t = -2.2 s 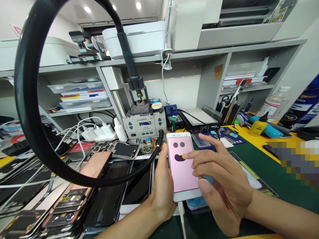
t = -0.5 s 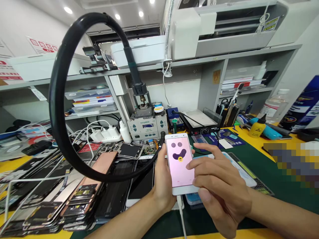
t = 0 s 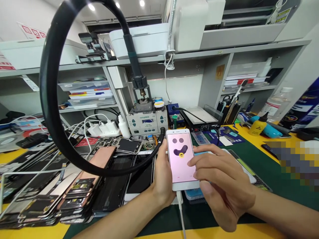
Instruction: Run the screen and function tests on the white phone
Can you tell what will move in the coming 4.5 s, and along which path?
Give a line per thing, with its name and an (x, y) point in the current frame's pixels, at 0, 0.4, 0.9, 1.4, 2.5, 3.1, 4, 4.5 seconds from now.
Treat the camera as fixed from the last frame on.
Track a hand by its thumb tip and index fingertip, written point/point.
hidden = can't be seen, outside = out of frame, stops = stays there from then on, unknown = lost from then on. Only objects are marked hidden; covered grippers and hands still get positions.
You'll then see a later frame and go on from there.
right hand: (203, 182)/(195, 184) (200, 190)/(192, 190) (198, 190)/(189, 189) (195, 194)/(185, 190) (190, 191)/(181, 176) (196, 174)/(188, 171) (203, 170)/(197, 170) (200, 195)/(194, 203)

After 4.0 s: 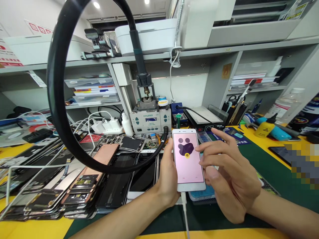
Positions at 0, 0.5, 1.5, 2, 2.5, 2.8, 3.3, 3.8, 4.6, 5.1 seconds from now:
white smartphone: (188, 159) (182, 155) (184, 156) (185, 157) (186, 158) (185, 157) stops
left hand: (173, 138)/(198, 144) (168, 136)/(196, 144) (171, 137)/(191, 143) (170, 136)/(197, 145) (170, 138)/(197, 145) (170, 137)/(198, 146) (172, 137)/(194, 140) (170, 137)/(196, 144) stops
right hand: (210, 171)/(204, 171) (208, 197)/(202, 204) (204, 179)/(195, 178) (208, 192)/(199, 194) (210, 192)/(202, 197) (206, 188)/(199, 194) (205, 166)/(196, 162) (206, 188)/(197, 188) (205, 184)/(197, 186) (204, 183)/(195, 186)

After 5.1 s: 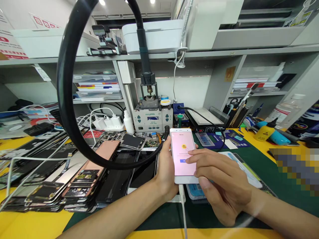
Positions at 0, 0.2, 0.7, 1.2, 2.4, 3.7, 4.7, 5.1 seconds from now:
left hand: (171, 136)/(199, 145) (172, 136)/(199, 144) (172, 137)/(201, 148) (173, 136)/(191, 138) (173, 136)/(194, 140) (174, 135)/(191, 137) stops
right hand: (205, 181)/(196, 183) (205, 181)/(196, 182) (202, 143)/(194, 135) (191, 152)/(183, 137) (197, 147)/(190, 136) (196, 158)/(185, 148) (194, 157)/(183, 148) (197, 153)/(186, 148)

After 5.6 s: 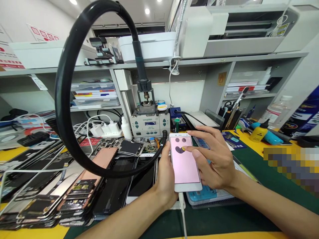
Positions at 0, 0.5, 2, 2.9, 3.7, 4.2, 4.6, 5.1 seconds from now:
left hand: (172, 141)/(192, 143) (172, 142)/(191, 146) (175, 142)/(192, 146) (173, 141)/(193, 144) (172, 141)/(188, 143) (169, 141)/(188, 156) (170, 140)/(191, 153) (170, 140)/(192, 146)
right hand: (197, 152)/(186, 149) (198, 148)/(188, 148) (208, 171)/(211, 182) (195, 185)/(196, 182) (182, 180)/(183, 170) (188, 185)/(190, 180) (191, 192)/(197, 192) (203, 179)/(206, 189)

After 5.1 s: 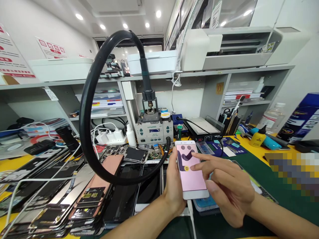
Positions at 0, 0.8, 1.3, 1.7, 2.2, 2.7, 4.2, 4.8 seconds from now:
left hand: (176, 147)/(197, 152) (180, 148)/(201, 154) (180, 148)/(201, 154) (178, 147)/(193, 145) (179, 147)/(193, 146) (179, 149)/(204, 156) (180, 146)/(203, 156) (178, 146)/(202, 154)
right hand: (209, 184)/(213, 193) (216, 165)/(213, 174) (208, 162)/(209, 169) (203, 169)/(203, 169) (195, 179)/(197, 174) (219, 174)/(222, 182) (212, 176)/(207, 175) (211, 175)/(206, 176)

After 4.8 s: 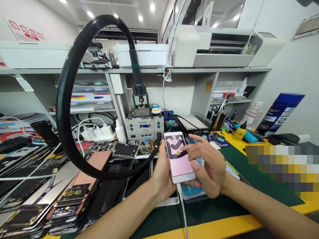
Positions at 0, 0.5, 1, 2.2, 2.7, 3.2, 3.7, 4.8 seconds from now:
right hand: (195, 165)/(190, 166) (193, 168)/(190, 169) (195, 166)/(192, 167) (193, 171)/(190, 172) (190, 178)/(185, 174) (192, 178)/(187, 174) (196, 170)/(193, 176) (193, 178)/(191, 184)

